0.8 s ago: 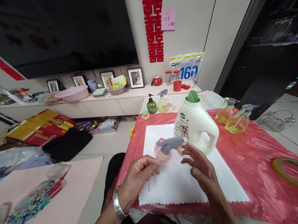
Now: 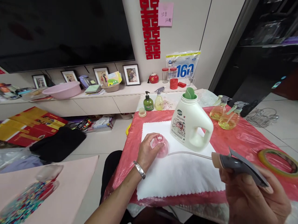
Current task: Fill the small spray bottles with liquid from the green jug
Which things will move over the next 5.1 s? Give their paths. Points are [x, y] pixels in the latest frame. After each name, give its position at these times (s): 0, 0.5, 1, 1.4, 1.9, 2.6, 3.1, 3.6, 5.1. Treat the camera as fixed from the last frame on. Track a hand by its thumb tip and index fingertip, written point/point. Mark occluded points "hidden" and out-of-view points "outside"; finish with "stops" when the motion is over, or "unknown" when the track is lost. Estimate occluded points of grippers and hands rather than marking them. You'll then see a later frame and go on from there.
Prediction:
small pink bottle: [161, 146] [163, 154] [162, 154] [166, 155] [163, 156] [163, 157] [163, 158] [161, 160] [161, 159]
grey and pink spray head with tube: [239, 166] [254, 172] [211, 148] [174, 142] [168, 143] [165, 143] [165, 143] [164, 145] [160, 144]
left hand: [162, 143]/[160, 136] [161, 147]/[159, 141] [168, 154]/[167, 146] [172, 153]/[170, 144] [166, 151]/[164, 142] [162, 146]/[161, 144] [161, 146]/[160, 143] stops
right hand: [237, 171]/[243, 166] [251, 176]/[259, 174] [207, 155]/[213, 150] [173, 143]/[173, 143] [169, 145]/[168, 148] [171, 149]/[169, 147] [164, 149]/[163, 143] [161, 150]/[162, 143] [161, 150]/[161, 147]

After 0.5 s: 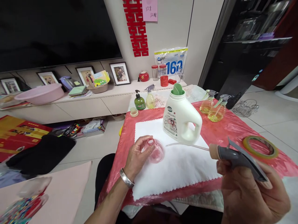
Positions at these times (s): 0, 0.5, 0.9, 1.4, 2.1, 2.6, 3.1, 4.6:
small pink bottle: [156, 152] [155, 152] [158, 153] [156, 154] [156, 155] [156, 156] [154, 158] [154, 157]
grey and pink spray head with tube: [239, 159] [200, 142] [166, 138] [161, 141] [158, 140] [158, 141] [157, 143] [153, 142]
left hand: [154, 145]/[152, 139] [161, 152]/[160, 143] [165, 150]/[163, 141] [159, 149]/[156, 140] [155, 144]/[154, 142] stops
right hand: [236, 163]/[242, 160] [196, 149]/[200, 143] [165, 141]/[165, 140] [160, 143]/[160, 145] [164, 146]/[162, 144] [156, 147]/[155, 141] [154, 148]/[155, 141] [154, 148]/[154, 145]

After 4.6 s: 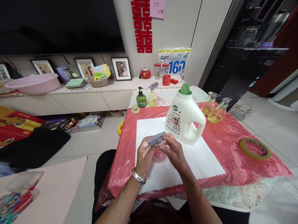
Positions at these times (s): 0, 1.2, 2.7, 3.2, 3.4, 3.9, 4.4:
left hand: [158, 142]/[157, 137] [157, 142]/[157, 140] [153, 141]/[155, 141] [153, 140]/[155, 140] [153, 141]/[156, 140] [152, 142]/[156, 143] [150, 149]/[150, 146]
right hand: [159, 145]/[158, 142] [158, 144]/[158, 143] [154, 145]/[156, 142] [157, 145]/[154, 143] [154, 145]/[156, 141] [154, 144]/[158, 141] [152, 154]/[157, 138]

